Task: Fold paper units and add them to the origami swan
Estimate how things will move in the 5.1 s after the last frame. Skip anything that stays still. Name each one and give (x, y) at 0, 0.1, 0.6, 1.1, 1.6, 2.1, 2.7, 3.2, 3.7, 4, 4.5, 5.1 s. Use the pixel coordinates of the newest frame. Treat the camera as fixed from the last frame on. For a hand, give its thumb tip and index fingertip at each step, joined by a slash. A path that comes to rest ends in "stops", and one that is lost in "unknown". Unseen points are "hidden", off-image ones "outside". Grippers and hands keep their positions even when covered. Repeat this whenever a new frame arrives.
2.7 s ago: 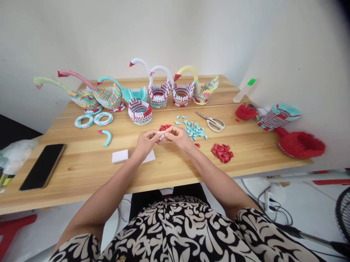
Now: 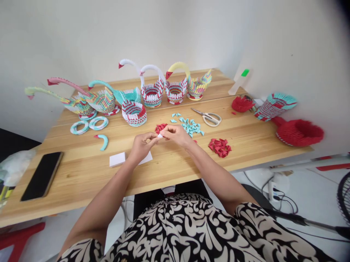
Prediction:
right hand: (160, 132)/(162, 136) (160, 133)/(162, 137) (161, 130)/(165, 136) (160, 131)/(164, 138) (160, 132)/(161, 138) (160, 134)/(162, 139) (159, 134)/(160, 137) (167, 124)/(160, 129) (160, 133)/(159, 131) (159, 134)/(156, 132) (159, 132)/(160, 133) (159, 134)/(154, 134)

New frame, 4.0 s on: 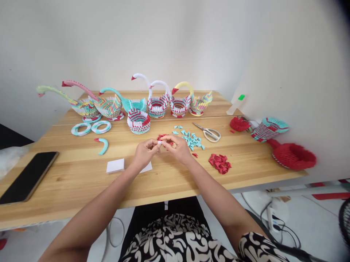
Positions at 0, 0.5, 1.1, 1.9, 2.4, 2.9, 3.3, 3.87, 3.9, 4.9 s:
left hand: (163, 144)/(160, 148) (163, 144)/(162, 149) (159, 141)/(161, 146) (162, 145)/(161, 149) (161, 144)/(161, 145) (162, 146)/(163, 147) (162, 145)/(160, 146) (160, 142)/(158, 144) (160, 142)/(158, 144) (156, 139)/(154, 143)

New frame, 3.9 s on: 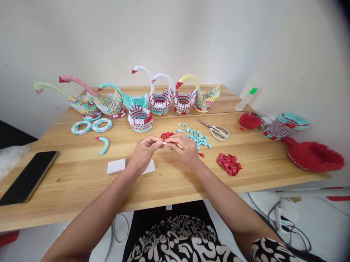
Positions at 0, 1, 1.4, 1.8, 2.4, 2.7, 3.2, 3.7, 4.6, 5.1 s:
small folded white paper unit: (165, 143) (162, 140) (160, 138) (161, 140) (163, 137) (164, 139) stops
left hand: (163, 142)/(161, 144) (159, 139)/(157, 142) (158, 137)/(160, 134) (162, 139)/(161, 139) (162, 139)/(161, 145) (158, 137)/(157, 136) (164, 142)/(163, 144) stops
right hand: (167, 144)/(163, 143) (163, 141)/(163, 142) (162, 138)/(163, 138) (164, 141)/(163, 140) (165, 138)/(165, 137) (166, 137)/(165, 137) (165, 138)/(163, 137) (165, 139)/(161, 134) (168, 136)/(165, 133) (166, 139)/(162, 139)

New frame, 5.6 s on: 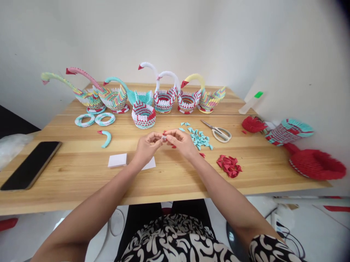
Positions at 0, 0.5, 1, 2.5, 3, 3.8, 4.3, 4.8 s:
left hand: (167, 139)/(163, 139) (165, 137)/(161, 136) (164, 140)/(166, 139) (163, 138)/(161, 132) (162, 140)/(165, 132) (166, 139)/(168, 140) (162, 138)/(161, 142) (164, 139)/(163, 140)

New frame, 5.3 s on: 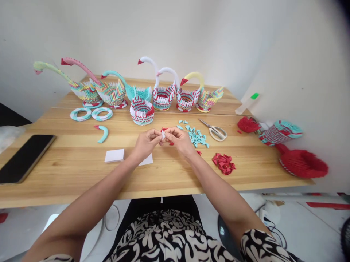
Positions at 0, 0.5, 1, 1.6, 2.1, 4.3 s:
small folded white paper unit: (163, 135) (162, 136) (162, 137) (163, 133) (162, 132) (156, 106)
right hand: (165, 133)/(165, 134) (164, 135)/(164, 135) (164, 135)/(163, 135) (165, 134)/(163, 133) (167, 133)/(164, 129) (155, 103)/(156, 107)

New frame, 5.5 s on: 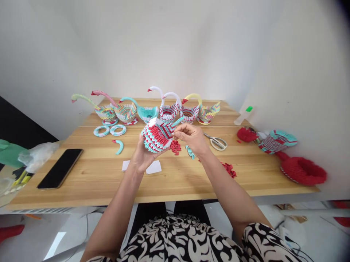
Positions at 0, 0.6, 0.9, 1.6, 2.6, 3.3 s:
small folded white paper unit: (173, 134) (183, 140) (179, 143) (165, 140) (168, 156) (169, 156)
unfinished red, white and teal origami swan body: (157, 137) (165, 140) (148, 132) (153, 141) stops
left hand: (144, 131)/(157, 126) (155, 138)/(161, 129) (136, 130)/(144, 122) (149, 150)/(145, 131) (165, 154)/(169, 159) (165, 155)/(169, 159)
right hand: (174, 134)/(175, 133) (183, 142)/(186, 138) (178, 142)/(180, 140) (166, 137)/(167, 137) (167, 155)/(166, 148) (168, 156)/(166, 148)

